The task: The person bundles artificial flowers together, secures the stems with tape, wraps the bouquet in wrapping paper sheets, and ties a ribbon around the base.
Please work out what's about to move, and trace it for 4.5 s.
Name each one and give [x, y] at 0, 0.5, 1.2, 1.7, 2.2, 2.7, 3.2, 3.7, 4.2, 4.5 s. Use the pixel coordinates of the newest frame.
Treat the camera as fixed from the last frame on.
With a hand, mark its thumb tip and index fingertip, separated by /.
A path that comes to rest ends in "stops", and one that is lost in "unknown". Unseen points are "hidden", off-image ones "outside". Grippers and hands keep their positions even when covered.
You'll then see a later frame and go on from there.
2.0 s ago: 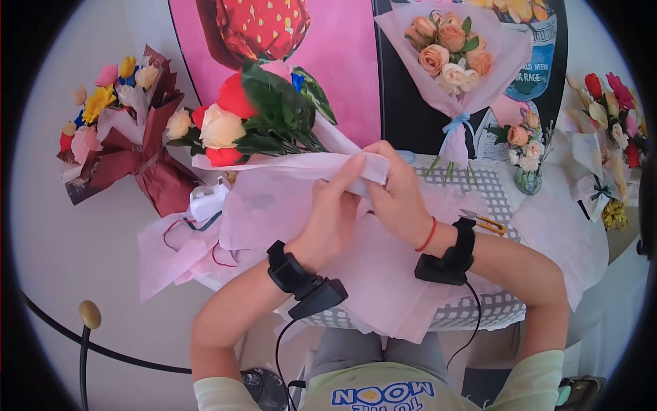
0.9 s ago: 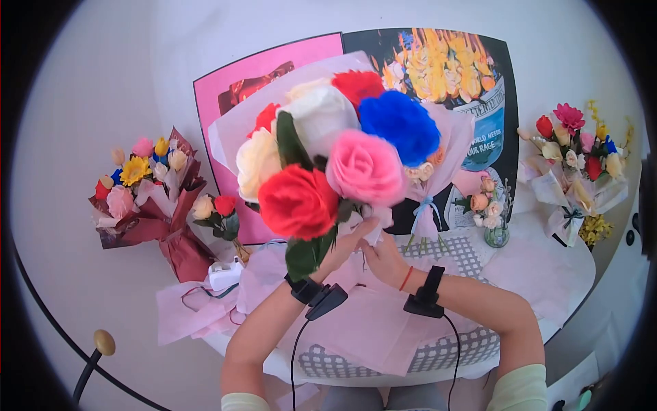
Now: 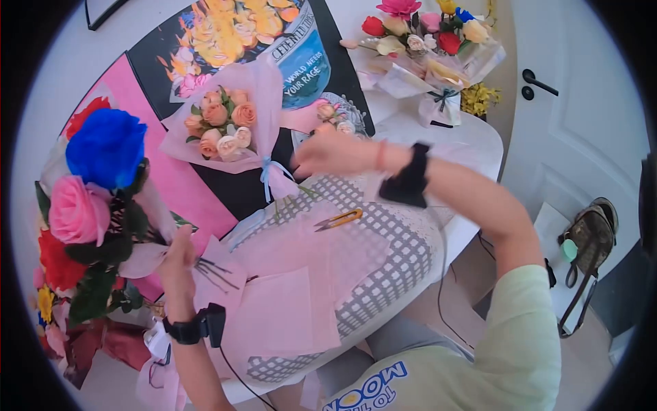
bunch of multicolored artificial roses: [108, 211] [111, 226] [124, 229] [140, 225] [141, 225] [91, 231] [99, 223] [91, 227] [87, 227] [98, 213]
pale pink wrapping paper sheet: [149, 231] [147, 256] [153, 265] [89, 157] [94, 144] [129, 257] [132, 255] [124, 257] [121, 256] [126, 252]
pale pink wrapping paper sheet: [452, 195] [452, 195] [452, 195] [452, 195] [452, 195] [399, 173] [305, 175] [69, 226] [40, 282] [64, 261]
small glass vase of peach and white flowers: [334, 121] [334, 121] [339, 138] [351, 122] [339, 126] stops
left hand: [183, 225]/[185, 247] [177, 234]/[176, 260] [183, 241]/[186, 252] [198, 246]/[194, 260] [193, 249]/[193, 264] [152, 247]/[160, 246] [149, 227]/[156, 249] [139, 229]/[154, 236] [131, 228]/[150, 227] [143, 224]/[145, 241]
right hand: [305, 174]/[305, 167] [427, 156]/[426, 139] [356, 159]/[365, 137] [369, 140]/[366, 125] [380, 142]/[383, 124] [418, 153]/[422, 143] [407, 118]/[394, 109] [209, 96]/[212, 79] [166, 126]/[164, 100] [191, 136]/[186, 123]

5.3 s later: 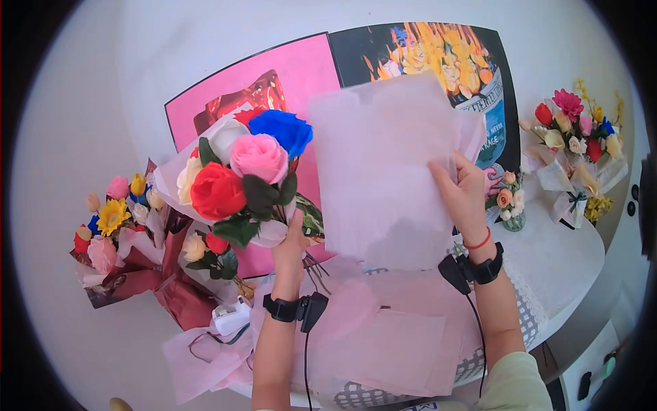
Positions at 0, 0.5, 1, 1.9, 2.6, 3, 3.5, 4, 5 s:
bunch of multicolored artificial roses: [249, 180] [296, 207] [315, 212] [310, 229] [312, 233] [330, 221] [338, 225] [344, 225] [295, 180]
pale pink wrapping paper sheet: [185, 185] [215, 179] [232, 174] [228, 160] [240, 161] [257, 153] [255, 155] [258, 152] [292, 251]
pale pink wrapping paper sheet: [382, 173] [385, 153] [404, 225] [422, 164] [422, 176] [437, 178] [455, 185] [469, 202] [394, 201]
left hand: [298, 212]/[302, 212] [352, 237]/[350, 252] [359, 242]/[356, 253] [334, 262]/[332, 252] [330, 268]/[325, 255] [340, 260]/[335, 246] [345, 276]/[342, 260] [347, 283]/[348, 266] [347, 259]/[351, 269]
right hand: [430, 167]/[430, 160] [410, 193]/[407, 172] [399, 217]/[378, 194] [467, 188]/[444, 183] [452, 197]/[440, 190] [477, 166]/[433, 148] [474, 194]/[435, 179] [450, 217]/[417, 208] [388, 187]/[360, 193]

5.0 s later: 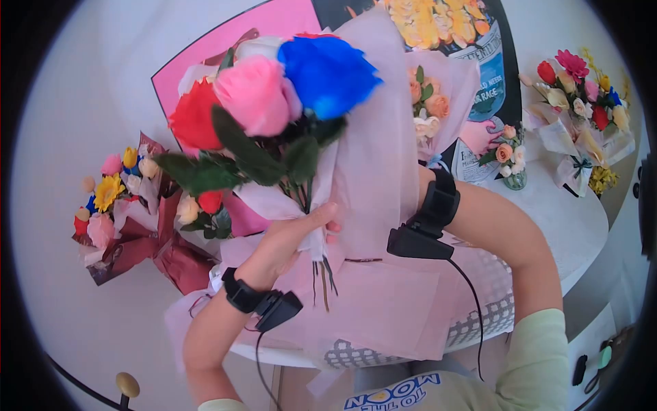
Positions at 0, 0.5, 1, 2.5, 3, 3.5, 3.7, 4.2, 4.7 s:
bunch of multicolored artificial roses: [272, 128] [286, 237] [305, 243] [316, 206] [313, 203] [316, 195] [319, 204] [308, 244] [305, 228]
pale pink wrapping paper sheet: [272, 200] [290, 272] [305, 274] [327, 259] [339, 251] [343, 254] [345, 265] [339, 296] [335, 286]
pale pink wrapping paper sheet: [375, 144] [353, 233] [374, 239] [381, 248] stops
left hand: [328, 206]/[335, 219] [325, 258]/[347, 270] [340, 263]/[363, 275] [324, 271]/[326, 262] [314, 240]/[316, 232] [310, 228]/[320, 226] [307, 238]/[315, 234] [305, 268]/[318, 265] [301, 284]/[305, 287]
right hand: [368, 129]/[340, 137] [336, 192]/[313, 208] [347, 204]/[331, 229] [391, 266]/[374, 245] [393, 261]/[376, 243] [400, 260]/[382, 239] [405, 266]/[386, 245] [399, 299]/[373, 277] [404, 282]/[381, 258]

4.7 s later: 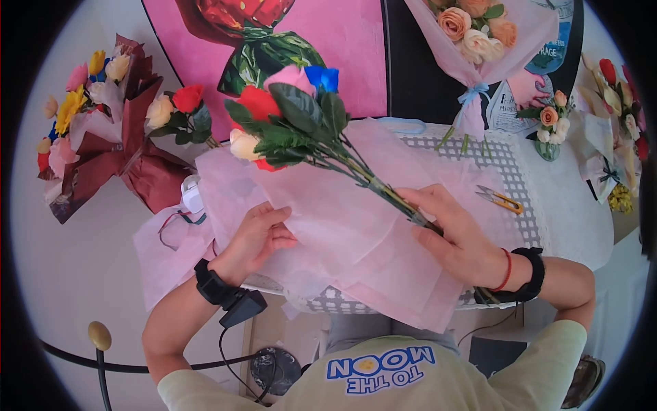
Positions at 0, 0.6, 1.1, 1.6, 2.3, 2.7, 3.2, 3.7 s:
bunch of multicolored artificial roses: [303, 134] [319, 156] stops
left hand: [288, 207]/[292, 211] [283, 225]/[281, 235] [292, 225]/[289, 240] [312, 199]/[307, 221] [335, 187]/[334, 205] [336, 195]/[329, 214] unknown
right hand: [425, 233]/[402, 193] [409, 228]/[395, 202] [400, 233]/[395, 210] [519, 164]/[514, 143] [587, 136]/[586, 133] [605, 104]/[602, 98] unknown

